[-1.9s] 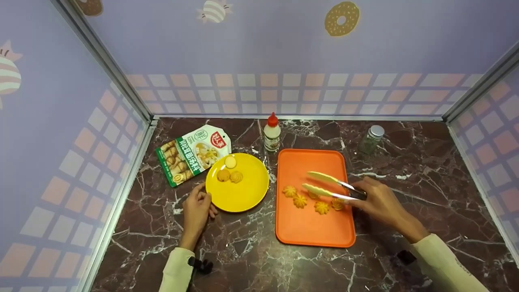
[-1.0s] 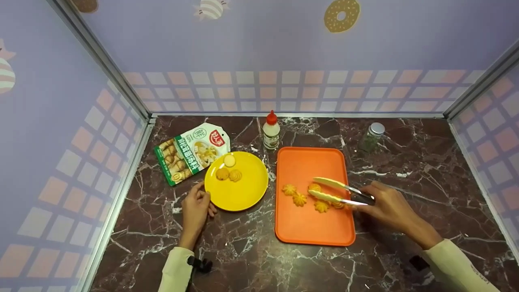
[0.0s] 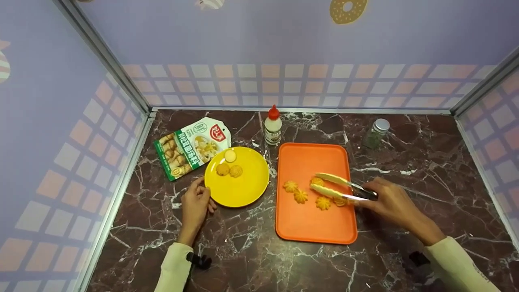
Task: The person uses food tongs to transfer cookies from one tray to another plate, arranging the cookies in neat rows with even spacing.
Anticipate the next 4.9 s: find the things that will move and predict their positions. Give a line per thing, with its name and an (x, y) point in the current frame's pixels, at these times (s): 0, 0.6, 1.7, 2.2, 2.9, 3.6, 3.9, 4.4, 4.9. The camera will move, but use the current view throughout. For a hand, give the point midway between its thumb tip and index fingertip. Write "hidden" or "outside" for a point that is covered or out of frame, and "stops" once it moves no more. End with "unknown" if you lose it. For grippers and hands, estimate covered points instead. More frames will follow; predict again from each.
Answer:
metal tongs with yellow tips: (344, 188) (344, 188) (347, 185) (344, 184) (341, 181) (332, 178) (329, 177) (322, 176) (314, 176)
round golden swirl cookie: (317, 183) (317, 183) (319, 179) (317, 178) (313, 175) (304, 172) (300, 172) (294, 171) (286, 171)
right hand: (355, 193) (355, 193) (358, 190) (357, 188) (353, 185) (344, 182) (340, 181) (334, 181) (325, 180)

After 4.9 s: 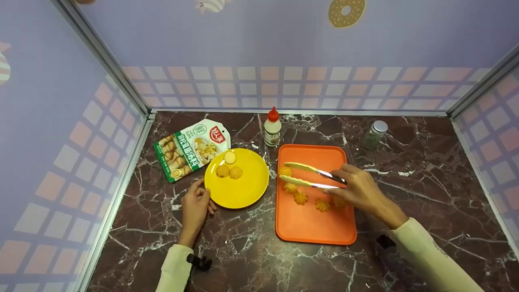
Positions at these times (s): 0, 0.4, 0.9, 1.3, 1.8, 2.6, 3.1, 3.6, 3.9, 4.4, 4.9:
metal tongs with yellow tips: (314, 177) (307, 176) (299, 176) (292, 174) (287, 174) (275, 174) (267, 176) (259, 177) (254, 178) (248, 181) (247, 181)
round golden swirl cookie: (285, 172) (279, 172) (271, 172) (266, 171) (260, 170) (249, 172) (242, 174) (233, 177) (228, 179) (222, 182) (221, 182)
right hand: (325, 181) (318, 181) (309, 181) (304, 179) (298, 177) (286, 177) (278, 179) (269, 177) (265, 179) (258, 181) (255, 182)

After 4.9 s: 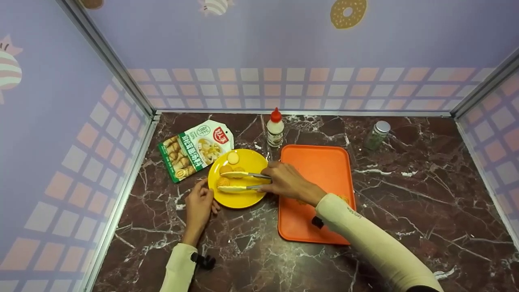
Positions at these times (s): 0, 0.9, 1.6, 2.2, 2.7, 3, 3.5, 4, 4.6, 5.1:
metal tongs with yellow tips: (250, 181) (259, 177) (277, 173) (292, 173) (302, 177) (307, 177) (315, 179) (321, 184) (325, 188) (331, 192)
right hand: (258, 182) (266, 177) (286, 176) (300, 177) (311, 181) (319, 183) (325, 184) (331, 188) (337, 193) (341, 196)

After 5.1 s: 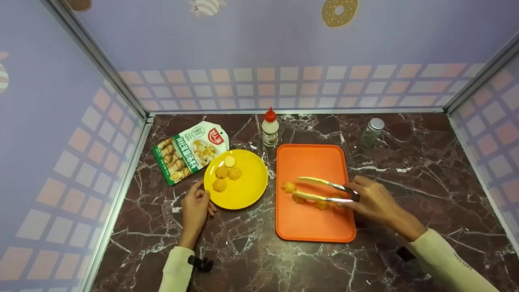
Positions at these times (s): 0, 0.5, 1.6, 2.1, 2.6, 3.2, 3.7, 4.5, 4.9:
metal tongs with yellow tips: (328, 191) (330, 193) (331, 201) (330, 200) stops

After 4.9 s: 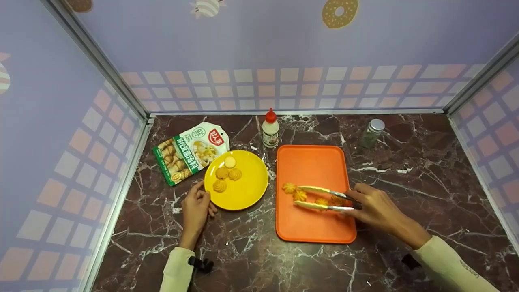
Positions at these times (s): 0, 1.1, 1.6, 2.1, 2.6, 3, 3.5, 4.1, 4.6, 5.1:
metal tongs with yellow tips: (328, 199) (329, 199) (328, 198) (327, 196) (327, 197) (328, 197) (328, 196) (321, 190) (312, 188) (303, 185)
flower-shaped golden cookie: (300, 195) (300, 195) (299, 194) (298, 192) (299, 194) (300, 194) (299, 192) (293, 187) (283, 186) (276, 184)
right hand: (340, 202) (340, 202) (339, 201) (338, 200) (338, 200) (337, 200) (338, 198) (333, 193) (323, 190) (313, 188)

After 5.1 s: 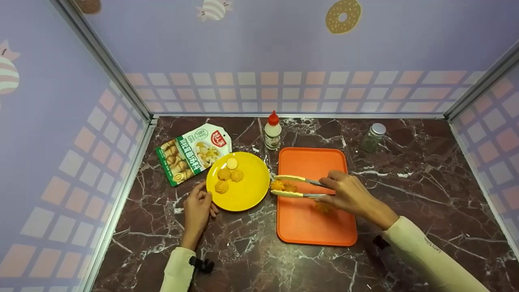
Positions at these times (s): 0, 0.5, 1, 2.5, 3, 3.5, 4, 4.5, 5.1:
metal tongs with yellow tips: (305, 187) (296, 185) (289, 186) (268, 183) (263, 184) (271, 181) (288, 180) (301, 183) (313, 188)
flower-shaped golden cookie: (277, 186) (268, 185) (262, 184) (240, 184) (235, 185) stops
right hand: (314, 191) (305, 188) (297, 187) (274, 184) (271, 184) (278, 183) (294, 182) (309, 185) (321, 192)

